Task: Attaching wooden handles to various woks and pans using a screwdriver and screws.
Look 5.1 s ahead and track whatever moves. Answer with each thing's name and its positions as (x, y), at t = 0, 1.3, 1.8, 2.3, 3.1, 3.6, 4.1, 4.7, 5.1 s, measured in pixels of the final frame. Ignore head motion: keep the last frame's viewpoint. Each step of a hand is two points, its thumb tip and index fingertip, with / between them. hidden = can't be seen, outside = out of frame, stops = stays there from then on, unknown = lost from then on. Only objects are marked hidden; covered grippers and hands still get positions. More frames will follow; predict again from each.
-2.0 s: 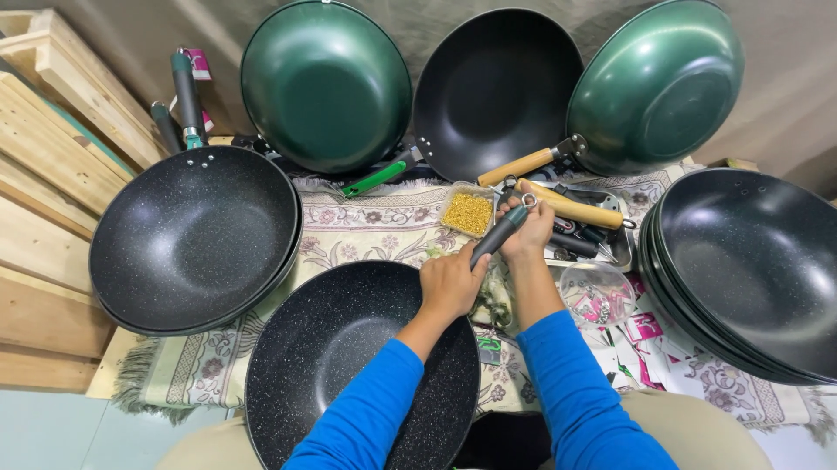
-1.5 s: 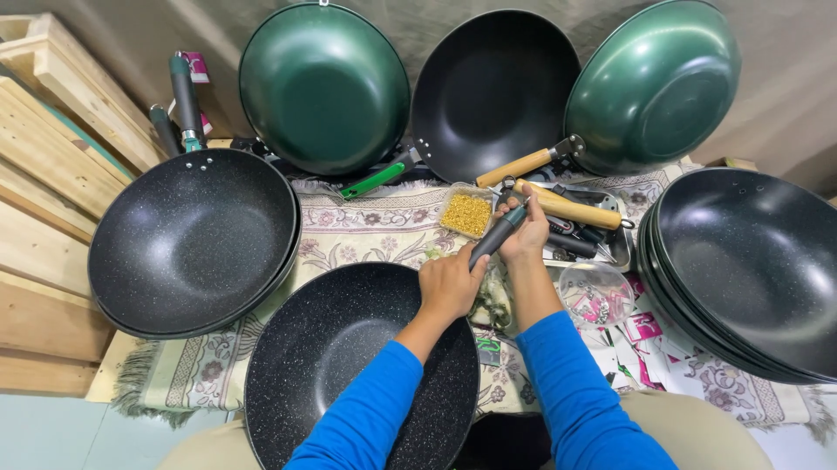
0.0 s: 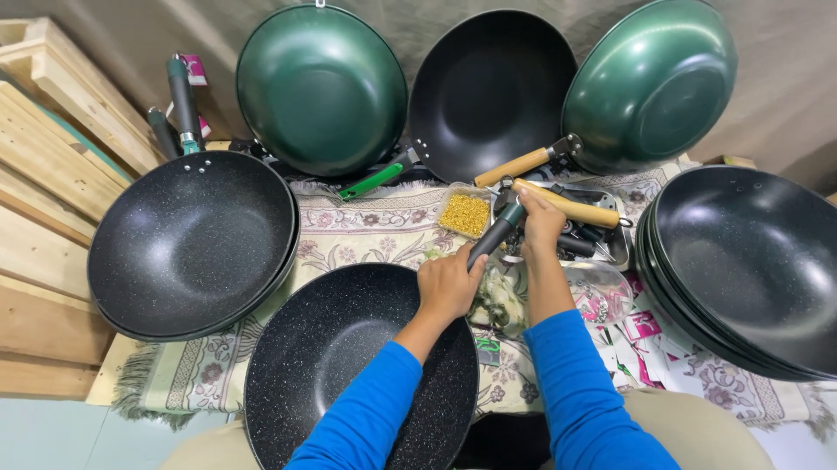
right hand: (522, 188)/(527, 189) (521, 193)/(519, 189) (533, 195)/(521, 188) (535, 197)/(519, 181) (529, 194)/(519, 185) (538, 196)/(520, 182) stops

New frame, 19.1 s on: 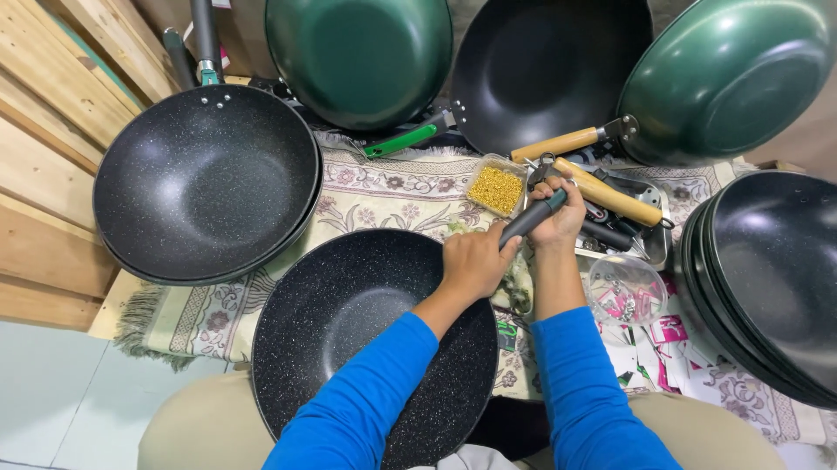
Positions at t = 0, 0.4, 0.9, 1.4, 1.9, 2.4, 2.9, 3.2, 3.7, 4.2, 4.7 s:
right hand: (568, 181)/(571, 170) (573, 177)/(567, 170) (581, 182)/(567, 167) (563, 178)/(566, 162) (566, 177)/(567, 163) (570, 179)/(565, 170) (581, 183)/(567, 167) (581, 178)/(568, 174) (588, 182)/(571, 179) (582, 185)/(569, 169) (576, 177)/(565, 167)

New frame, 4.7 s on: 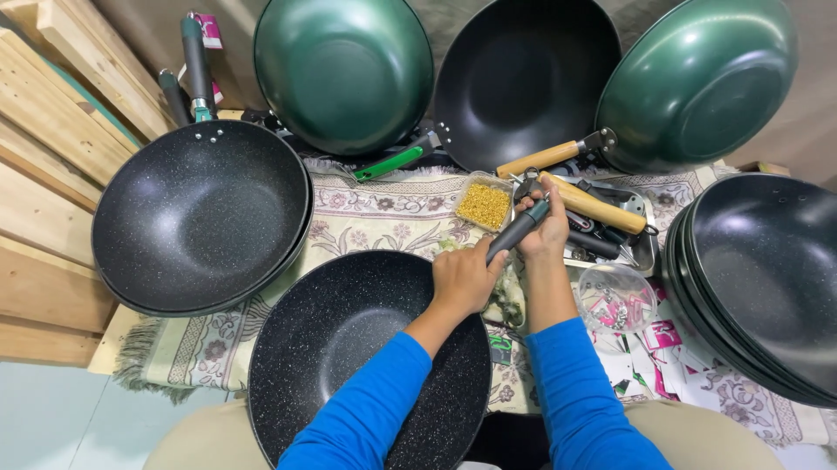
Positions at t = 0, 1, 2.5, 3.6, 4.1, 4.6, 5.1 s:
right hand: (558, 186)/(547, 177) (546, 187)/(551, 197) (563, 187)/(545, 181) (565, 187)/(547, 188) (565, 185)/(546, 193) (561, 184)/(539, 183) (560, 182)/(544, 192)

